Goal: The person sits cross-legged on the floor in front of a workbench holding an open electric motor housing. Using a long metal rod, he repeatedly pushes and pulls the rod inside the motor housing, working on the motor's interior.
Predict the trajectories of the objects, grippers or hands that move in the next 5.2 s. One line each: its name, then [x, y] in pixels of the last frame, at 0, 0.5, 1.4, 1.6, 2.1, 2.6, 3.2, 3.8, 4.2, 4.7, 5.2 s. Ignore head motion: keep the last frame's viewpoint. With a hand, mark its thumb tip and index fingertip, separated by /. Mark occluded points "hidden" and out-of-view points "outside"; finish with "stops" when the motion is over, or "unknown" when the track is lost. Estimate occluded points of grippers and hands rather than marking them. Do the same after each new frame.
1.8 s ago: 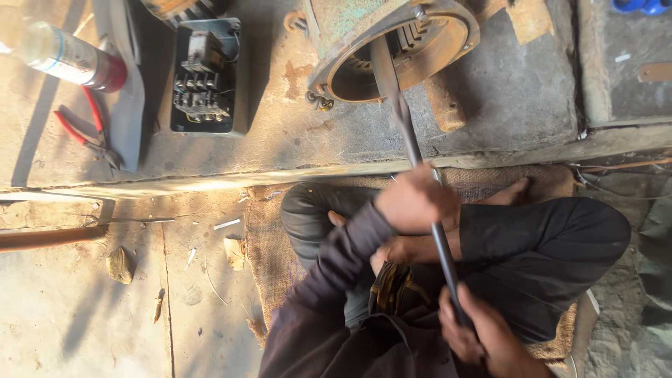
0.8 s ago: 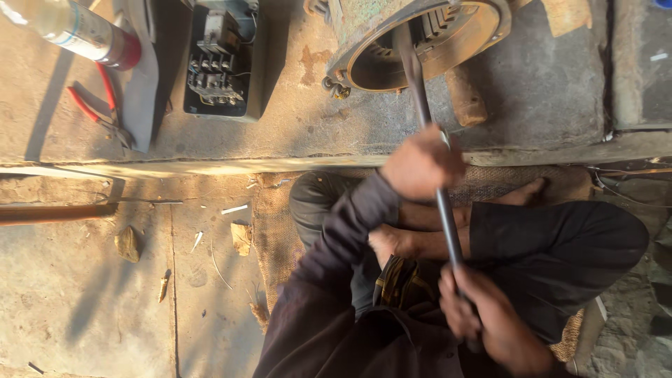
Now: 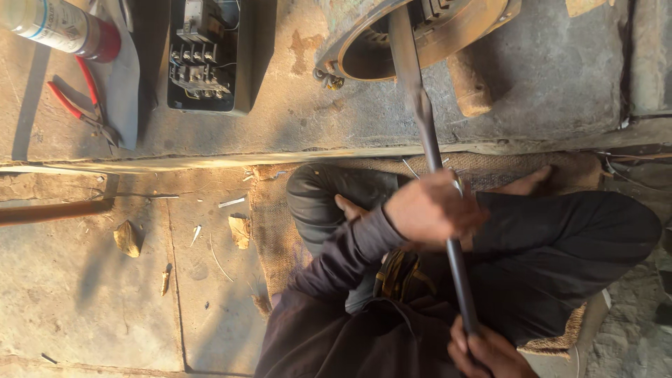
long metal rod with flat file tip: [436, 171] [431, 109] [423, 94] [416, 97] [419, 114] [414, 147] [426, 177] [429, 203] [433, 203] [431, 203] [435, 208]
left hand: [464, 213]/[474, 203] [444, 74]/[442, 72] [429, 69]/[427, 62] [430, 71]/[430, 62] [430, 89]/[432, 79] [438, 135]/[437, 129] [459, 200]/[468, 191] [475, 256]/[473, 254] [486, 258]/[491, 251] [488, 260]/[487, 254] [495, 261]/[479, 258]
right hand: [474, 325]/[461, 338] [462, 191]/[442, 208] [454, 178]/[437, 192] [446, 183]/[427, 197] [438, 200]/[428, 217] [430, 258]/[416, 262] [453, 341]/[443, 335] outside outside outside/[474, 377] outside

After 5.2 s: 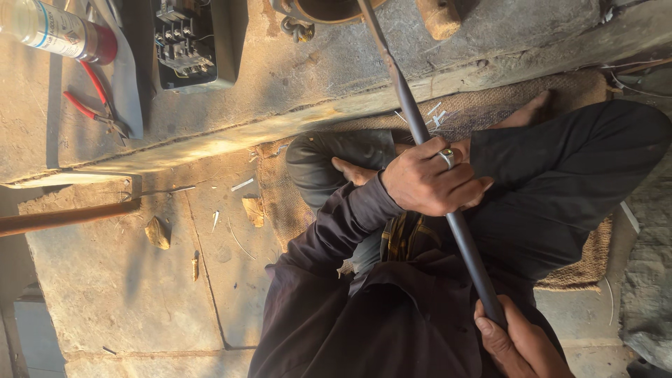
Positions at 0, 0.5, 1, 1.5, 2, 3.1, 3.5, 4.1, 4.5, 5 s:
long metal rod with flat file tip: [424, 144] [419, 137] [400, 133] [388, 113] [389, 118] [378, 93] [376, 108] [388, 126] [375, 81] [365, 56]
left hand: [484, 179]/[467, 179] [474, 166]/[458, 170] [446, 158]/[429, 158] [434, 121]/[402, 131] [431, 117]/[409, 125] [413, 78]/[394, 92] [415, 108]/[395, 120] [424, 125]/[407, 134] [402, 79]/[390, 88] [413, 96]/[400, 99]
right hand: [478, 316]/[476, 313] [469, 307]/[462, 297] [456, 303]/[443, 283] [434, 265]/[416, 260] [434, 265]/[418, 264] [422, 225]/[409, 232] [415, 244]/[401, 239] [427, 263]/[417, 270] [414, 207]/[401, 217] [391, 162]/[375, 155]

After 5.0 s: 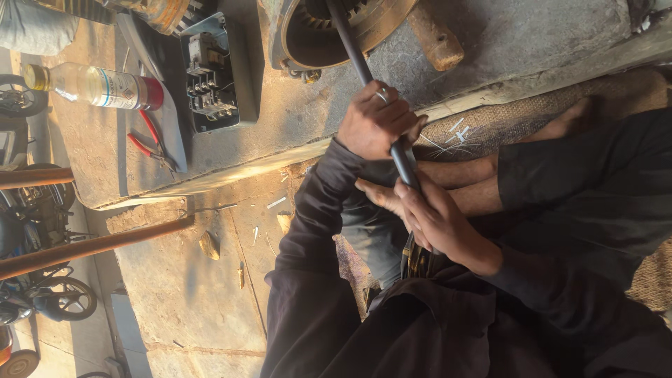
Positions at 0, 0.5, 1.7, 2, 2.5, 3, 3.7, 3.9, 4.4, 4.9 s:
long metal rod with flat file tip: [371, 89] [371, 81] [369, 89] [384, 128] [365, 70] [369, 80] [361, 81] [361, 74] [379, 121] [374, 106]
left hand: [422, 124]/[409, 128] [425, 109]/[406, 119] [411, 122]/[404, 125] [432, 154]/[426, 155] [415, 98]/[399, 108] [416, 111]/[406, 116] [408, 97]/[389, 110] [405, 84]/[390, 95] [431, 146]/[416, 154] [418, 122]/[403, 133]
right hand: [402, 192]/[388, 182] [402, 189]/[394, 183] [405, 194]/[397, 186] [421, 222]/[411, 224] [404, 168]/[399, 180] [406, 173]/[408, 195] [395, 180]/[388, 193] [390, 162]/[391, 163] [419, 218]/[410, 216] [410, 194]/[392, 192]

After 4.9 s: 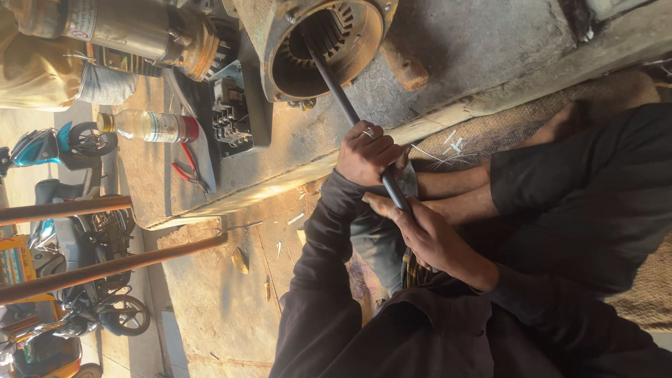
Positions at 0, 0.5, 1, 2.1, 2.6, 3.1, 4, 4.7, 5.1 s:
long metal rod with flat file tip: [358, 126] [348, 107] [346, 103] [380, 135] [379, 161] [387, 153] [375, 183] [379, 179] [372, 166]
left hand: [399, 137]/[386, 147] [393, 125]/[379, 138] [385, 111]/[371, 124] [418, 160]/[416, 159] [427, 187]/[422, 187] [405, 134]/[394, 133] [390, 151]/[374, 156] [399, 143]/[381, 156] [387, 124]/[374, 138]
right hand: [394, 201]/[382, 200] [382, 186]/[384, 205] [382, 182]/[376, 201] [425, 223]/[415, 219] [425, 262]/[412, 269] [438, 247]/[433, 267] [420, 298]/[407, 296] [416, 282]/[408, 244] [391, 226]/[383, 223]

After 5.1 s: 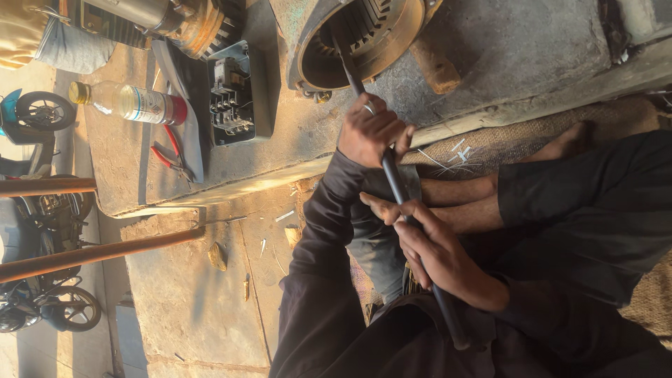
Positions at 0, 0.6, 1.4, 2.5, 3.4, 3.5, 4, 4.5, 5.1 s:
long metal rod with flat file tip: [391, 168] [392, 171] [391, 147] [407, 188] [423, 187] [424, 206] [401, 174] [401, 163] [431, 194]
left hand: [413, 126]/[396, 140] [415, 133]/[397, 148] [412, 103]/[393, 121] [427, 148]/[409, 161] [436, 156]/[424, 155] [445, 175]/[433, 177] [420, 115]/[404, 126] [421, 125]/[406, 138] [443, 169]/[436, 167]
right hand: [406, 232]/[396, 228] [411, 238]/[404, 240] [407, 210]/[403, 208] [423, 248]/[421, 252] [443, 254]/[447, 257] [443, 274]/[447, 278] [411, 224]/[411, 224] [412, 222]/[411, 225] [449, 254]/[451, 260]

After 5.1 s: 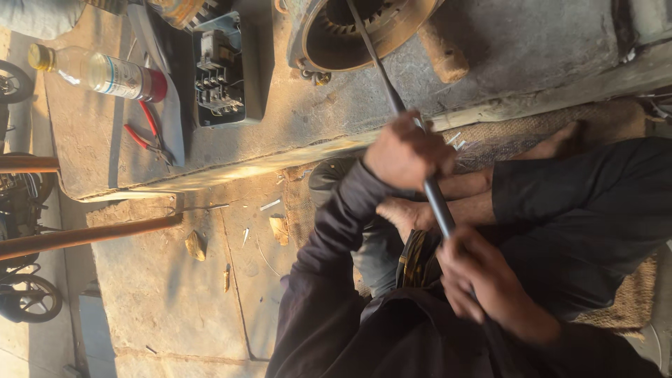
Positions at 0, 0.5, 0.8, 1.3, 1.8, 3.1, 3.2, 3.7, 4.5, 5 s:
long metal rod with flat file tip: [430, 187] [413, 151] [428, 132] [425, 161] [426, 141] [412, 91] [418, 116] [407, 90] [416, 113] [415, 106]
left hand: [442, 162]/[436, 159] [437, 131]/[423, 129] [441, 110]/[434, 101] [455, 182]/[447, 176] [444, 130]/[436, 122] [430, 55]/[418, 62] [436, 96]/[427, 98] [433, 57]/[422, 63] [442, 81]/[428, 91] [441, 84]/[431, 88]
right hand: [447, 248]/[448, 254] [435, 199]/[419, 177] [438, 172]/[420, 179] [456, 241]/[443, 254] [442, 191]/[439, 211] [436, 146]/[425, 159] [445, 183]/[433, 196] [433, 153]/[426, 169] [443, 188]/[442, 206] [433, 171]/[440, 198]

